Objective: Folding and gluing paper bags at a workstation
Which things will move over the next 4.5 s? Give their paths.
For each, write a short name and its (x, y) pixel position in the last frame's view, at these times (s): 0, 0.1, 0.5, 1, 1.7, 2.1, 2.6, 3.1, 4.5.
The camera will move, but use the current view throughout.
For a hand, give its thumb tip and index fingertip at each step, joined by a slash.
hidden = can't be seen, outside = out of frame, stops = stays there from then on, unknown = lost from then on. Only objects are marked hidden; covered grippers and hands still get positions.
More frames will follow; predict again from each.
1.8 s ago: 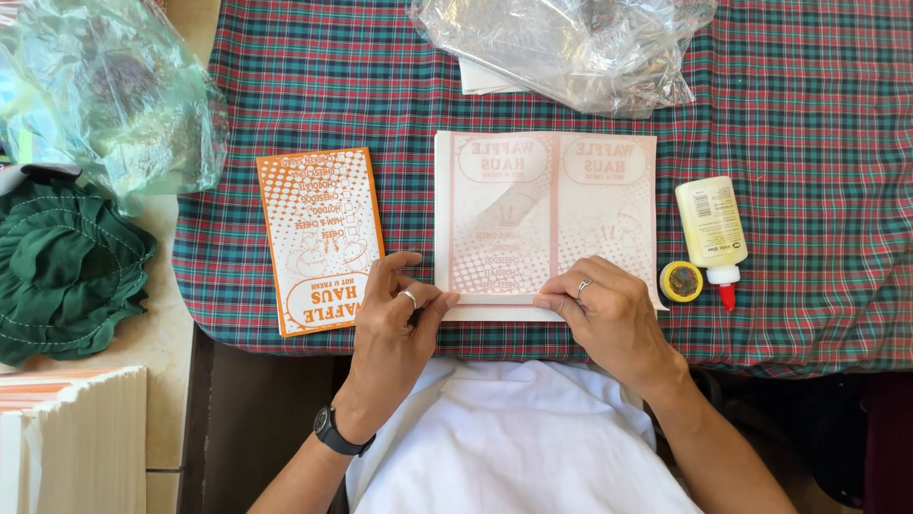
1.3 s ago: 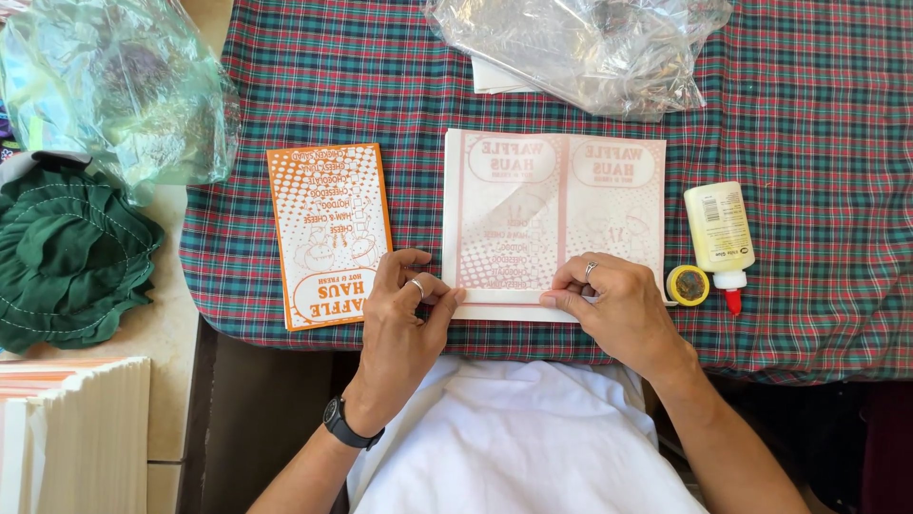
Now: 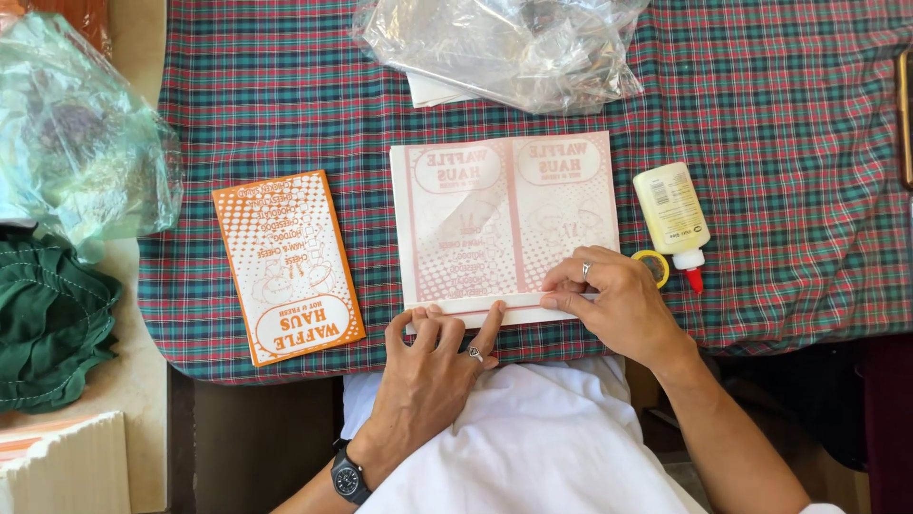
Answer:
small round yellow cap: (651, 267) (651, 267) (651, 267) (651, 267) (650, 278) (629, 283) (602, 289) (571, 296) (384, 293)
left hand: (496, 355)/(504, 304) (503, 355)/(503, 303) (520, 367)/(529, 298) (526, 366)/(540, 296) (526, 366)/(543, 297) (523, 365)/(537, 295) (517, 362)/(531, 295) (511, 366)/(475, 305) (379, 322)/(375, 298)
right hand: (541, 299)/(546, 290) (540, 297)/(548, 288) (571, 297)/(583, 289) (582, 291)/(597, 280) (652, 287)/(641, 254) (540, 323)/(539, 296) (539, 330)/(538, 311) (558, 312)/(562, 284) (517, 319)/(515, 307)

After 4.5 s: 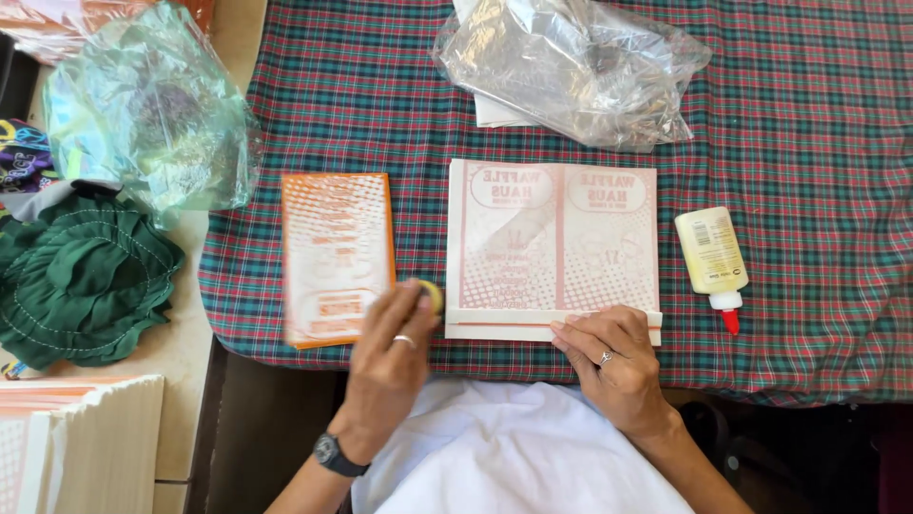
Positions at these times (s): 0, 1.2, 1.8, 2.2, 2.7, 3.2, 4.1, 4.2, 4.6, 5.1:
Waffle Haus printed paper sheet / bag: (553, 243) (563, 245) (533, 240) (549, 220) (546, 222) (549, 224) (553, 221) (552, 221) (555, 222) (547, 222)
small round yellow cap: (428, 297) (405, 295) stops
left hand: (427, 321)/(428, 298) (473, 321)/(463, 330) (516, 314)/(510, 324) (545, 312)/(541, 308) (604, 328)/(589, 323) (594, 311)/(583, 308) (592, 309)/(576, 309) (592, 306)/(575, 308) (592, 308)/(584, 288) (529, 311)/(504, 311)
right hand: (555, 337)/(555, 325) (518, 314)/(519, 316) (610, 298)/(598, 297) (631, 322)/(626, 323) (623, 313)/(617, 317) (631, 307)/(635, 314) (625, 308)/(634, 317) (624, 309)/(634, 314) (641, 331)/(618, 330) (581, 356)/(584, 323)

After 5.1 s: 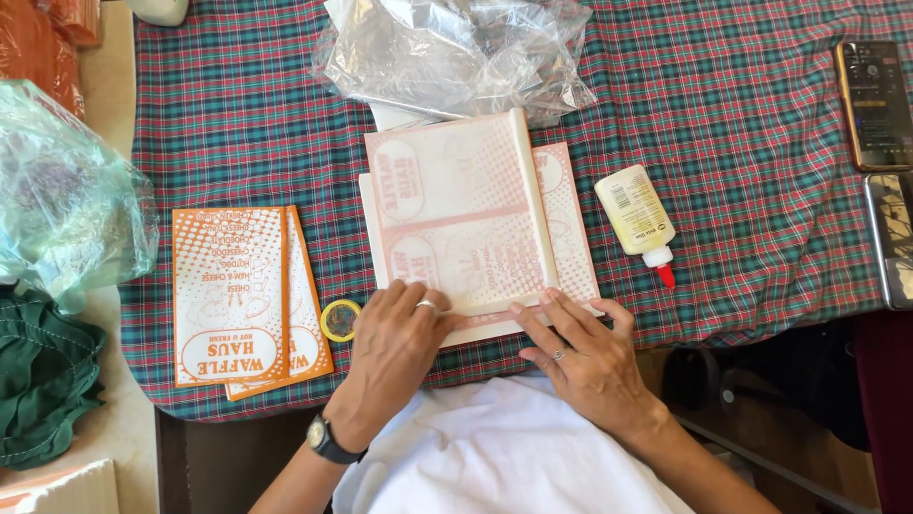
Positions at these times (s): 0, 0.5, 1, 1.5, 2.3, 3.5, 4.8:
left hand: (462, 311)/(437, 316) (425, 313)/(400, 323) (414, 310)/(394, 329) (407, 315)/(401, 329) (410, 348)/(413, 325) (413, 351)/(404, 327) (393, 352)/(399, 314)
right hand: (523, 344)/(516, 312) (511, 351)/(505, 310) (509, 345)/(505, 309) (511, 341)/(503, 309) (502, 352)/(491, 314) (506, 347)/(491, 316) (513, 341)/(532, 288)

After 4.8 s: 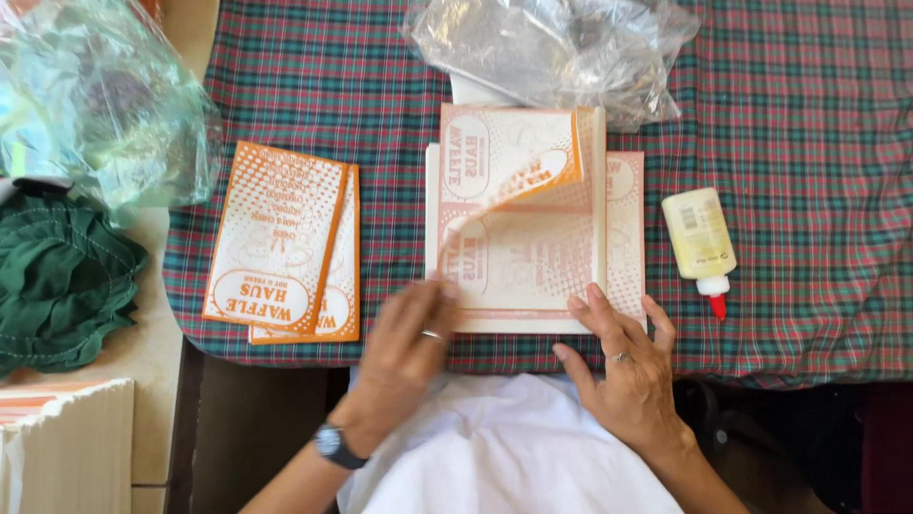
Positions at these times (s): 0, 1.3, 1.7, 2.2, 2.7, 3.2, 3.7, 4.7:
Waffle Haus printed paper sheet / bag: (525, 214) (530, 213) (506, 225) (493, 223) (485, 278) (468, 314) (489, 300) (512, 321)
small round yellow cap: hidden (589, 319) (614, 297) (623, 143) (632, 152) stops
left hand: (439, 330)/(452, 293) (528, 335)/(520, 308) (532, 353)/(535, 337) (534, 341)/(560, 316) (567, 372)/(562, 362) (535, 287)/(548, 258) (521, 253)/(527, 249) (532, 270)/(530, 246)
right hand: (555, 342)/(593, 292) (569, 326)/(585, 309) (588, 309)/(613, 281) (591, 153)/(631, 123) (579, 228)/(582, 216) (564, 302)/(557, 287) (567, 347)/(569, 325) (611, 327)/(618, 320)

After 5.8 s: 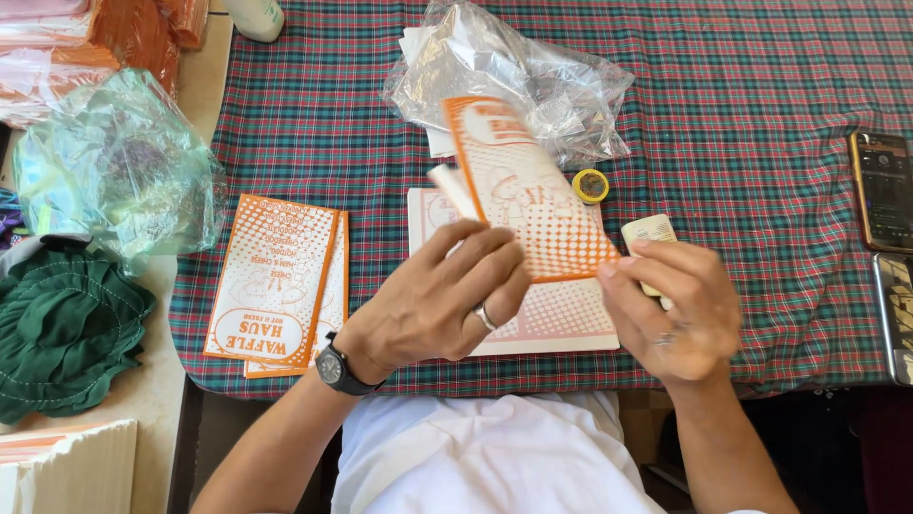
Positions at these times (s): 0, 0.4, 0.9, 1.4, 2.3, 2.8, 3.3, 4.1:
Waffle Haus printed paper sheet / bag: (525, 197) (500, 256) stops
small round yellow cap: (589, 186) (589, 186) (589, 186) (589, 186) (592, 259) (594, 303) (542, 240) (608, 301)
left hand: (511, 290)/(527, 273) (477, 335)/(480, 332) (477, 332)/(476, 330) (483, 318)/(485, 306) (482, 321)/(483, 309) (484, 322)/(485, 306) (482, 330)/(483, 330) (483, 325)/(486, 265)
right hand: (602, 266)/(605, 274) (548, 319)/(539, 328) (548, 323)/(533, 330) (544, 327)/(534, 332) (573, 319)/(575, 314) (577, 307)/(588, 295) (523, 246)/(536, 232) (590, 310)/(602, 299)

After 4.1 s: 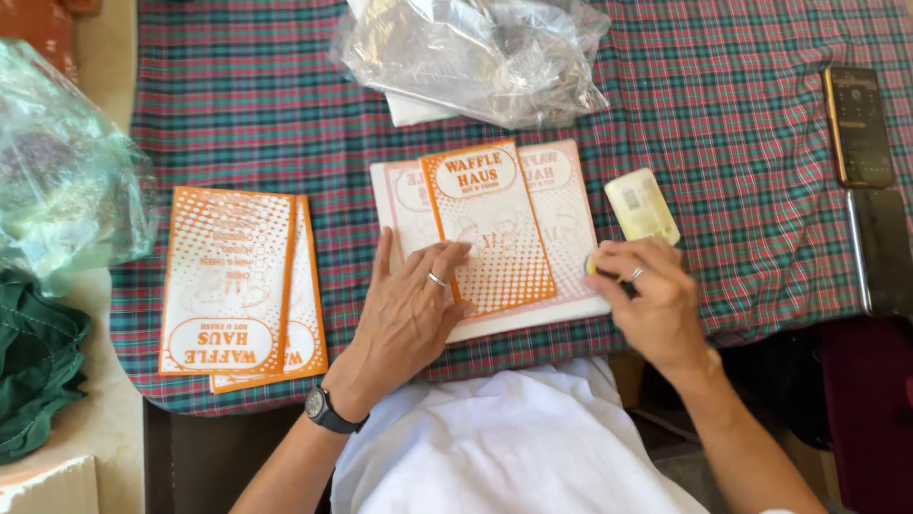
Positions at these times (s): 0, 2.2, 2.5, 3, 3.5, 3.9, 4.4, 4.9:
Waffle Haus printed paper sheet / bag: (489, 228) (258, 278) (254, 277) (263, 292) stops
small round yellow cap: (599, 267) (622, 251) stops
Waffle Haus printed paper sheet: (561, 221) (561, 221) (561, 221) (561, 221) (534, 307) (544, 317) (515, 278) (494, 239)
left hand: (471, 307)/(468, 242) (211, 222)/(171, 214) (330, 253)/(185, 202) (362, 263)/(210, 195) (434, 330)/(421, 270) (402, 337)/(420, 274) (445, 337)/(415, 275) (399, 303)/(400, 275)

